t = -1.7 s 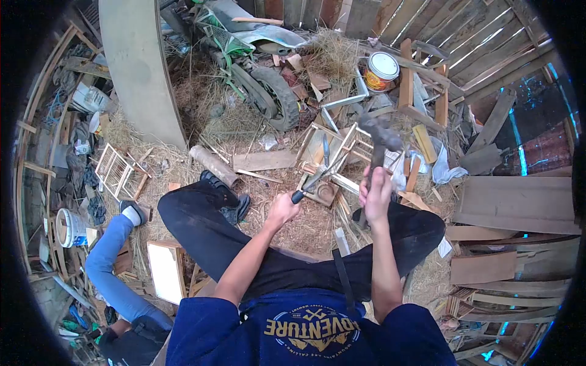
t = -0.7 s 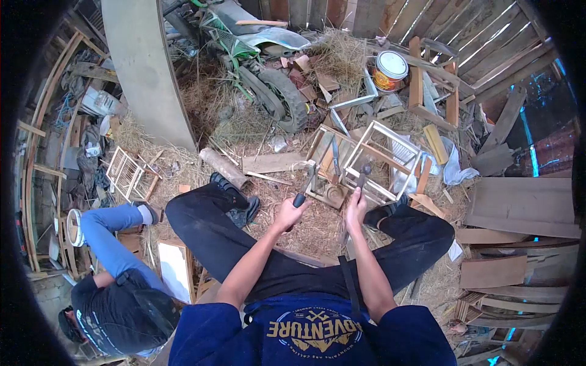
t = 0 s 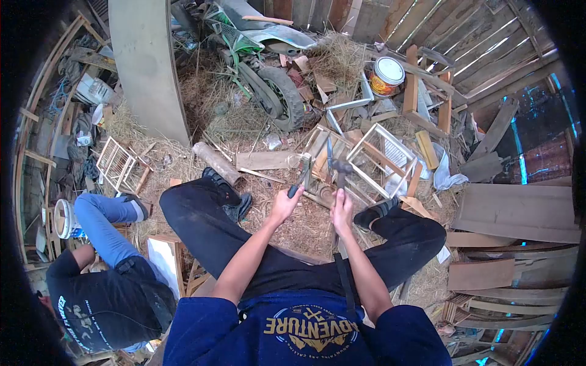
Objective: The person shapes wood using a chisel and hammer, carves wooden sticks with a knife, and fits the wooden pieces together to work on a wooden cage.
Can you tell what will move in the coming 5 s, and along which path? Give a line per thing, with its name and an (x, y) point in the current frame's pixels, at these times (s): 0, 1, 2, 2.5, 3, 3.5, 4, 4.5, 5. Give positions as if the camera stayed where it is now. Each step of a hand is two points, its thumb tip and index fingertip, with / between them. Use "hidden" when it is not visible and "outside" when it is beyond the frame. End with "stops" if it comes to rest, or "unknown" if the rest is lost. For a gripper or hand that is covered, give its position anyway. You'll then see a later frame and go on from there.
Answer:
ball-peen hammer: (341, 177) (329, 171) (334, 177) (382, 135) (332, 190) (346, 140) (329, 171) (342, 181) (338, 181)
large knife with black handle: (299, 179) (306, 181) (304, 174) (306, 180) (288, 161) (304, 163) (307, 180) (312, 181) (313, 187)
wooden stick with split end: (306, 170) (310, 172) (305, 173) (309, 175) (293, 159) (306, 162) (311, 174) (315, 176) (316, 179)
left hand: (304, 189)/(296, 202) (307, 195)/(297, 203) (298, 192)/(290, 204) (305, 193)/(294, 206) (289, 181)/(286, 192) (299, 180)/(291, 193) (306, 193)/(296, 200) (310, 195)/(296, 205) (314, 198)/(303, 209)
right hand: (342, 190)/(334, 196) (332, 181)/(324, 195) (339, 188)/(333, 199) (387, 155)/(363, 160) (333, 204)/(332, 212) (347, 156)/(337, 165) (334, 189)/(332, 195) (344, 195)/(337, 204) (340, 196)/(335, 203)

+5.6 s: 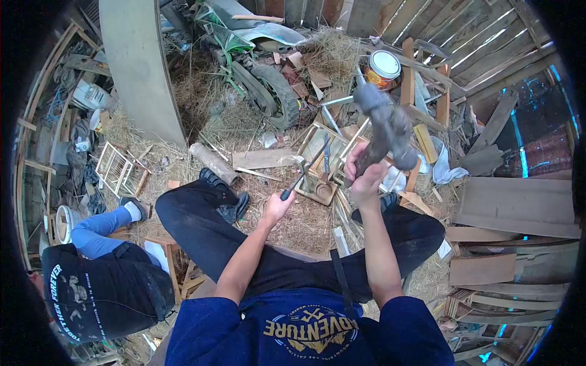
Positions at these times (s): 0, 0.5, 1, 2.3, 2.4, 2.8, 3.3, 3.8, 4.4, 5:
ball-peen hammer: (377, 142) (332, 176) (386, 154) (352, 156) (369, 148) (323, 173) (336, 169) (327, 178) (333, 151) (334, 187)
large knife with black handle: (302, 174) (308, 186) (305, 184) (313, 188) (308, 188) (298, 184) (296, 186) (296, 183) (298, 178) (295, 166)
wooden stick with split end: (307, 174) (311, 176) (310, 176) (316, 180) (314, 178) (306, 177) (303, 178) (302, 173) (302, 177) (301, 164)
left hand: (295, 193)/(288, 205) (304, 201)/(293, 207) (303, 197)/(295, 206) (313, 199)/(304, 205) (306, 198)/(297, 203) (298, 195)/(290, 202) (296, 198)/(285, 207) (293, 195)/(284, 206) (291, 194)/(282, 203) (291, 182)/(282, 193)
right hand: (378, 166)/(353, 151) (336, 191)/(329, 200) (384, 182)/(361, 165) (356, 174)/(347, 177) (372, 173)/(357, 166) (331, 181)/(327, 185) (338, 184)/(331, 189) (321, 198)/(323, 203) (325, 182)/(328, 185) (329, 209)/(332, 214)

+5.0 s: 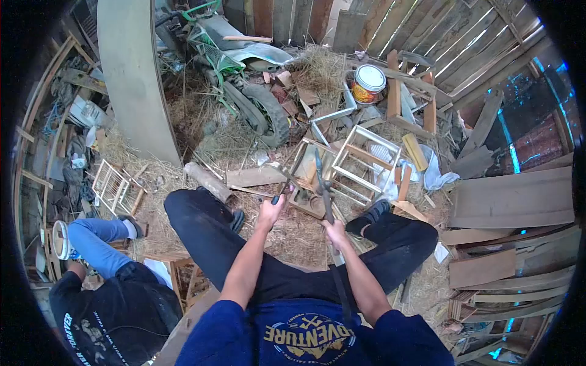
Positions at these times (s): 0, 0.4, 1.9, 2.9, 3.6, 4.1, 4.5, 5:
ball-peen hammer: (327, 199) (324, 192) (342, 150) (337, 172) (318, 209) (332, 156) (335, 176) (324, 189)
large knife with black handle: (287, 181) (295, 188) (296, 193) (295, 196) (281, 181) (293, 197) stops
wooden stick with split end: (293, 178) (299, 181) (301, 183) (300, 186) (280, 181) (299, 187) stops
left hand: (284, 196)/(277, 208) (292, 201)/(281, 211) (294, 205)/(286, 209) (295, 209)/(283, 218) (277, 199)/(274, 213) (293, 207)/(282, 216) stops
right hand: (322, 221)/(326, 226) (321, 218)/(325, 226) (330, 178)/(331, 185) (329, 197)/(334, 207) (319, 230)/(322, 236) (323, 185)/(327, 197) (323, 195)/(324, 203) (320, 214)/(324, 222)

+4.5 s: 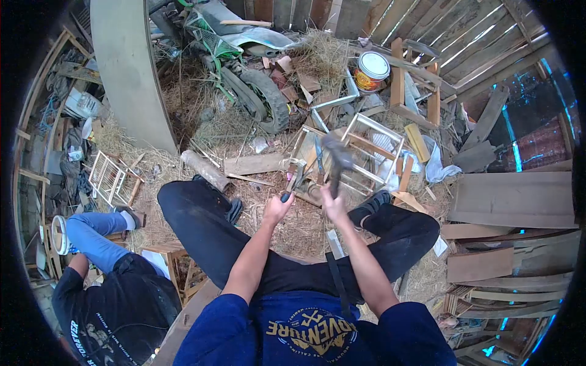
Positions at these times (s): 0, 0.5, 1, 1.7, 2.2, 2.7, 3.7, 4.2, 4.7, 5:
ball-peen hammer: (336, 167) (324, 180) (325, 167) (320, 179) (327, 179) (393, 148) (325, 183) (372, 133) (318, 184) (321, 180)
large knife with black handle: (294, 184) (294, 184) (290, 185) (298, 191) (298, 189) (293, 185) (300, 190) (290, 187) (294, 197) (291, 180)
wooden stick with split end: (299, 175) (300, 175) (294, 173) (301, 180) (303, 175) (298, 170) (304, 180) (299, 174) (300, 185) (291, 164)
right hand: (323, 187)/(323, 195) (319, 206)/(324, 215) (318, 196)/(323, 206) (316, 204)/(321, 209) (321, 205)/(324, 212) (353, 158)/(352, 168) (319, 208)/(323, 216) (346, 154)/(345, 167) (314, 207)/(317, 214) (317, 201)/(322, 210)

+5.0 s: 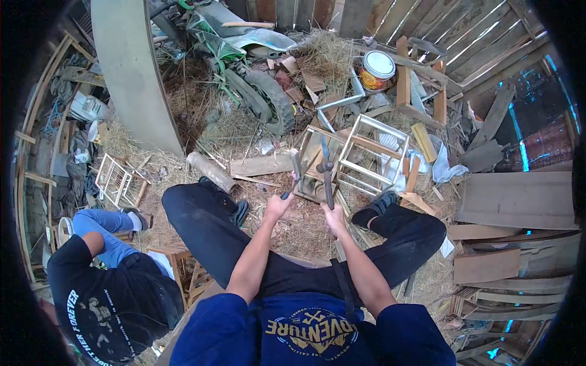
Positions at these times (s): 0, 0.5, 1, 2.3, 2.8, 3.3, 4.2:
large knife with black handle: (297, 182) (294, 181) (297, 182) (297, 185) (294, 192) stops

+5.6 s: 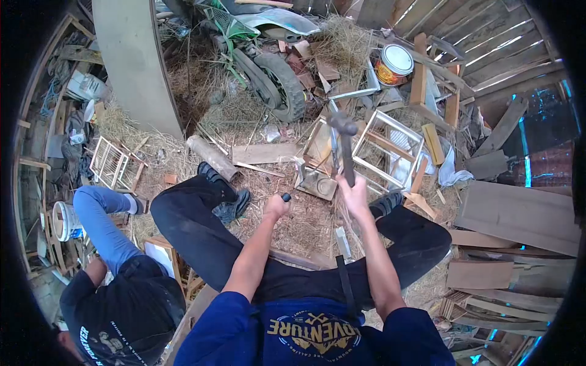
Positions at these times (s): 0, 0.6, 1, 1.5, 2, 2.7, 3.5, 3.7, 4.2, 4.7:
ball-peen hammer: (346, 146) (331, 175) (339, 156) (337, 169) (338, 170) (325, 213) (322, 182) (317, 172) hidden hidden
large knife with black handle: (291, 192) (298, 193) (299, 187) (296, 190) (293, 193) (295, 179) (289, 166) (282, 164) (308, 183) (314, 183)
wooden stick with split end: (300, 174) (305, 192) (306, 170) (305, 170) (299, 173) (290, 160) (273, 141) (262, 143) (298, 153) (302, 156)
left hand: (288, 205)/(282, 204) (286, 208)/(280, 205) (289, 200)/(284, 200) (291, 200)/(285, 201) (292, 204)/(287, 203) (292, 194)/(284, 196) (284, 192)/(277, 202) (280, 192)/(271, 200) (315, 198)/(314, 207) (323, 210)/(325, 207)
right hand: (338, 176)/(340, 184) (329, 201)/(330, 207) (334, 187)/(340, 194) (328, 192)/(331, 196) (336, 196)/(338, 203) (330, 230)/(331, 232) (317, 198)/(319, 200) (326, 184)/(330, 172) (323, 199)/(319, 194) (318, 198)/(312, 203)

